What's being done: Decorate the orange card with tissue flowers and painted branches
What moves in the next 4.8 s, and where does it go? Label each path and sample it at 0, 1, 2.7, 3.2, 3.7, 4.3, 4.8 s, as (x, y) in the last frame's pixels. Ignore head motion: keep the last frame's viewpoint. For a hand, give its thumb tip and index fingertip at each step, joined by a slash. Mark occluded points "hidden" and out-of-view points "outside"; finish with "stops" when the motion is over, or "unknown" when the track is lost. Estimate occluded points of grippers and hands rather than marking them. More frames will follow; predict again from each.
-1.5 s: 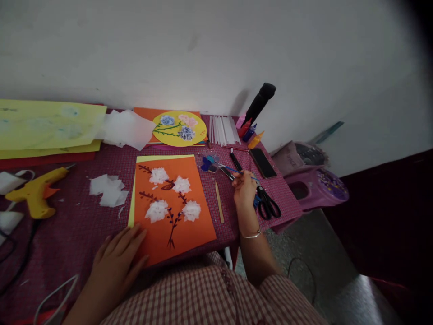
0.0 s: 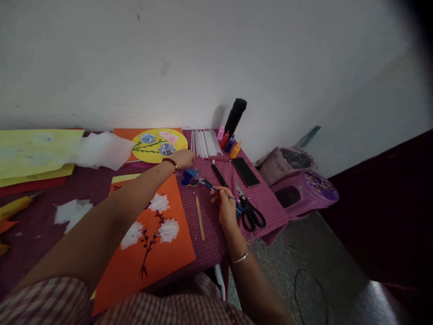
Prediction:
blue paintbrush: (221, 191) (221, 192) (213, 175) (208, 173) (210, 174) (214, 173) (208, 178)
left hand: (197, 166)/(194, 162) (196, 167)/(195, 162) (196, 167)/(194, 163) (196, 167)/(194, 163) (196, 166)/(195, 163) (190, 154)/(188, 155) (106, 192)/(109, 195)
right hand: (221, 190)/(216, 189) (220, 190)/(217, 191) (214, 171)/(211, 176) (209, 169)/(207, 175) (210, 170)/(210, 175) (219, 165)/(216, 171) (217, 171)/(216, 175)

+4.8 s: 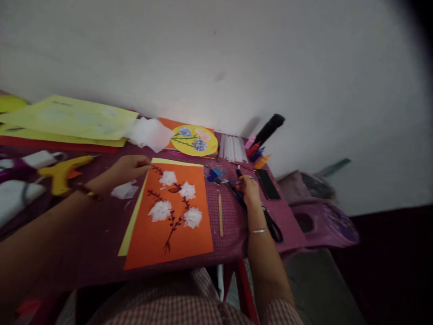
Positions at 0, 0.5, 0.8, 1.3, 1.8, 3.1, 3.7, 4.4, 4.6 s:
blue paintbrush: (235, 181) (235, 180) (234, 180) (200, 167) (180, 173) (178, 180) (175, 183) (178, 176) (180, 176)
left hand: (150, 168)/(150, 171) (150, 175)/(150, 176) (149, 177)/(150, 178) (148, 181)/(153, 183) stops
right hand: (245, 175)/(243, 179) (242, 176)/(240, 178) (243, 176)/(242, 179) (207, 164)/(206, 166) (182, 171)/(179, 177) (176, 181)/(172, 184) (175, 183)/(168, 186) (179, 176)/(175, 177) (182, 177)/(177, 179)

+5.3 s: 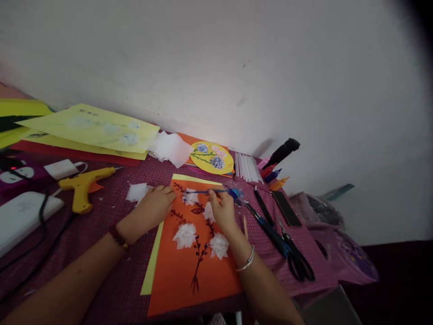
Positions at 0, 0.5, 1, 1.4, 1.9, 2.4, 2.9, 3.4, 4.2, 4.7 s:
blue paintbrush: (204, 191) (209, 199) (210, 201) (208, 200) (216, 199) (218, 196) (217, 195) (212, 196) (229, 193) (260, 197)
right hand: (210, 190)/(207, 193) (210, 200)/(204, 201) (211, 201)/(204, 204) (209, 201)/(203, 203) (215, 197)/(209, 201) (217, 195)/(210, 199) (216, 194)/(210, 196) (211, 197)/(205, 198) (231, 193)/(225, 196) (269, 191)/(264, 194)

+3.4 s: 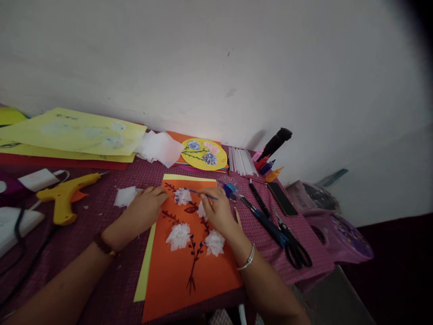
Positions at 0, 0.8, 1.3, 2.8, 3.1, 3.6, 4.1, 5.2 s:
blue paintbrush: (203, 194) (219, 190) (254, 190) (213, 187) (214, 186) (210, 192) (215, 187) (209, 191)
right hand: (202, 195)/(196, 196) (221, 190)/(216, 193) (263, 183)/(257, 187) (215, 180)/(212, 186) (219, 182)/(214, 186) (210, 191)/(205, 196) (222, 181)/(218, 185) (212, 184)/(211, 191)

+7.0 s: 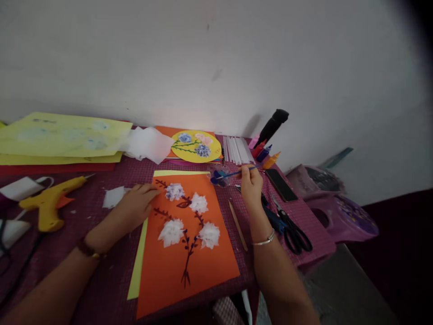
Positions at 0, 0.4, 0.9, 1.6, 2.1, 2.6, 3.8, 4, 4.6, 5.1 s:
blue paintbrush: (235, 172) (200, 179) (205, 178) (240, 175) (236, 175) (222, 175) (216, 175) (237, 171) (232, 176) (233, 174)
right hand: (243, 166)/(239, 172) (201, 177)/(199, 181) (207, 173)/(204, 181) (246, 169)/(242, 173) (242, 169)/(238, 173) (234, 169)/(229, 173) (225, 169)/(221, 173) (248, 165)/(243, 171) (237, 168)/(234, 174) (239, 168)/(236, 174)

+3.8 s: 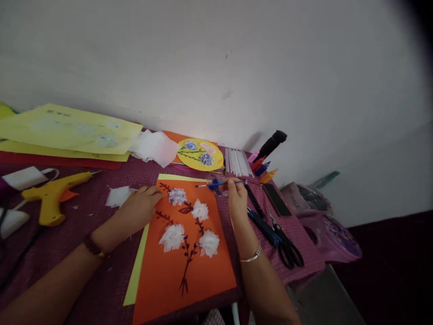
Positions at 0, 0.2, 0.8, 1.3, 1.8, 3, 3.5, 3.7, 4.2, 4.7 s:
blue paintbrush: (219, 183) (239, 182) (233, 186) (234, 184) (229, 185) (198, 191) (213, 186) (232, 184) (233, 186) (229, 185)
right hand: (229, 179)/(224, 182) (249, 178)/(244, 182) (238, 179)/(235, 184) (241, 179)/(236, 185) (236, 180)/(233, 185) (202, 187)/(197, 193) (223, 181)/(219, 185) (244, 177)/(240, 182) (240, 179)/(236, 186) (236, 180)/(232, 183)

